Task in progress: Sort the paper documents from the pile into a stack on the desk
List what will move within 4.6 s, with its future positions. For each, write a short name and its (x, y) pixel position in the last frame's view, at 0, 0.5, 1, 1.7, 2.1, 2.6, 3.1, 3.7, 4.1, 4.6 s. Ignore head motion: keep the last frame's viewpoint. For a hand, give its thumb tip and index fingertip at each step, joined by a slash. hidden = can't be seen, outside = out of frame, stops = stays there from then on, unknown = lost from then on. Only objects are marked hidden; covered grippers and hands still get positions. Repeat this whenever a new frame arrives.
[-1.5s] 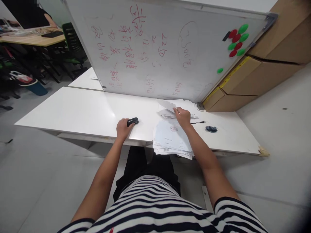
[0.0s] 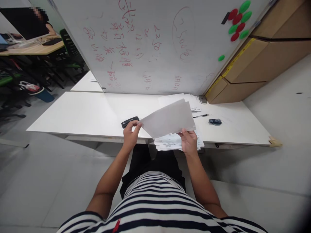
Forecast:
black stapler: (130, 122) (130, 122) (130, 122) (130, 122) (133, 121) (136, 126) (138, 126) (140, 129) stops
blank white paper set: (168, 119) (173, 119) (170, 121) (170, 124) (172, 123) (160, 132) (162, 134) (153, 141) stops
left hand: (140, 124)/(139, 123) (145, 121)/(144, 121) (159, 123)/(156, 116) (158, 125)/(158, 125) (135, 123)/(131, 120) (140, 128)/(138, 126) (141, 129)/(138, 127) (141, 130)/(141, 123) (147, 122)/(145, 118) (138, 117)/(143, 116)
right hand: (183, 129)/(183, 127) (188, 124)/(197, 112) (181, 129)/(181, 126) (179, 132)/(179, 131) (182, 131)/(183, 128) (171, 137)/(170, 134) (174, 139)/(172, 134) (162, 148)/(161, 145) stops

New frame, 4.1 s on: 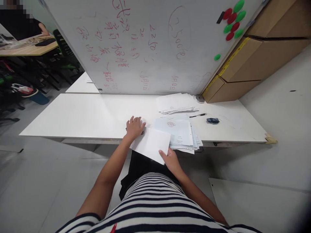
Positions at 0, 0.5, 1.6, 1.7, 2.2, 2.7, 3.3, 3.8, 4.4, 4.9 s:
blank white paper set: (151, 142) (152, 144) (172, 137) (172, 138) (171, 137) (173, 131) (172, 134) stops
left hand: (145, 123)/(143, 119) (136, 118)/(141, 117) (131, 122)/(130, 128) stops
right hand: (160, 150)/(159, 147) (160, 150)/(159, 146) (185, 140)/(185, 137) (185, 141)/(185, 136) (184, 141)/(184, 137) (185, 135)/(192, 128) (178, 136)/(179, 130) (177, 137)/(179, 130) (172, 110)/(170, 103) (169, 108)/(169, 107)

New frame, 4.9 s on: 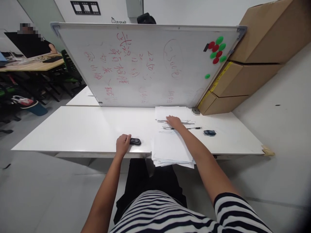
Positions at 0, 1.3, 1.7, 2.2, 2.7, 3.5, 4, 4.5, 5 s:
white paper set with small stamp: (169, 113) (164, 116) (165, 116) (166, 124) (162, 148) (270, 164) (268, 181) (183, 149) (167, 147)
plain white paper sheet: hidden hidden hidden hidden hidden (160, 89) (174, 114) stops
left hand: (130, 135)/(128, 142) (130, 136)/(128, 142) (130, 135)/(128, 142) (139, 134)/(132, 126) (142, 134)/(140, 135) (156, 97)/(156, 95) (185, 124)/(183, 121) (162, 149)/(165, 147) (161, 148)/(165, 145)
right hand: (167, 121)/(167, 119) (169, 118)/(170, 119) (170, 116)/(171, 119) (175, 127)/(176, 127) (176, 140)/(176, 136) (274, 180)/(268, 177) (263, 198)/(262, 196) (170, 167)/(174, 155) (188, 145)/(198, 133)

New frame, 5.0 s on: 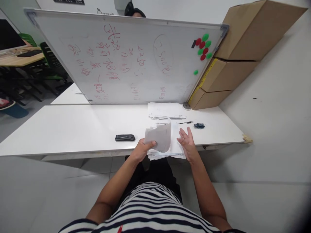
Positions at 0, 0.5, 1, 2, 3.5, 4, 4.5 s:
white paper set with small stamp: (159, 137) (162, 143) (163, 134) (163, 142) (150, 147) (149, 147) (150, 150)
left hand: (155, 141)/(158, 139) (150, 142)/(150, 141) (150, 140)/(150, 137) (152, 143)/(153, 141) (134, 140)/(133, 139) (142, 129)/(138, 125) (123, 125)/(127, 125)
right hand: (180, 137)/(188, 126) (178, 138)/(177, 136) (173, 142)/(175, 137) (171, 150)/(173, 150) (158, 150)/(159, 146) (159, 151)/(158, 148) (158, 154)/(158, 147)

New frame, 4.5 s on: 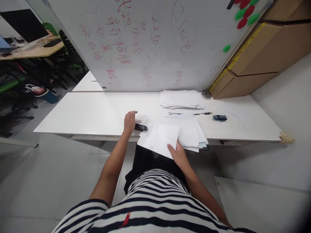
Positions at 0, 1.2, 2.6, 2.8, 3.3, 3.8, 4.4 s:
white paper set with small stamp: (159, 139) (178, 134) (179, 131) stops
left hand: (133, 112)/(138, 113) (135, 117)/(137, 119) (181, 150)/(184, 134) (178, 149)/(183, 135) (176, 139)/(183, 131) (171, 140)/(170, 131) (135, 121)/(136, 123)
right hand: (168, 144)/(169, 137) (190, 136)/(189, 134) (179, 128)/(180, 122) (177, 115)/(178, 113) (176, 117)/(175, 118) (174, 107)/(173, 99) (176, 107)/(174, 103)

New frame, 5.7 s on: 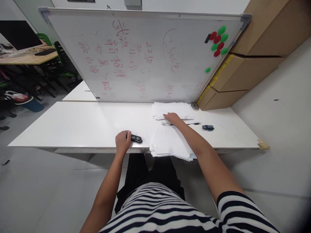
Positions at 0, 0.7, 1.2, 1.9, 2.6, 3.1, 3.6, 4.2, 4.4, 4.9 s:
plain white paper sheet: (172, 110) (168, 110) (165, 108) (120, 129) (122, 130) (145, 125) (151, 118) hidden hidden hidden
printed form with round stamp: hidden hidden hidden (173, 111) (167, 112) (150, 120) (159, 136) (168, 147) (170, 149) (169, 153)
left hand: (129, 132)/(130, 133) (129, 132)/(130, 134) (140, 130)/(137, 122) (114, 132)/(112, 131) (110, 129)/(109, 128) (156, 146)/(155, 134) (145, 140)/(149, 134) (152, 147)/(154, 145) (155, 150)/(156, 150) (144, 144)/(142, 134)
right hand: (167, 118)/(165, 117) (168, 119)/(166, 117) (174, 117)/(174, 121) (168, 120)/(164, 116) (169, 114)/(170, 115) (151, 147)/(149, 138) (169, 152)/(174, 141) (180, 161)/(179, 155) (182, 156)/(181, 150) (178, 157)/(177, 155)

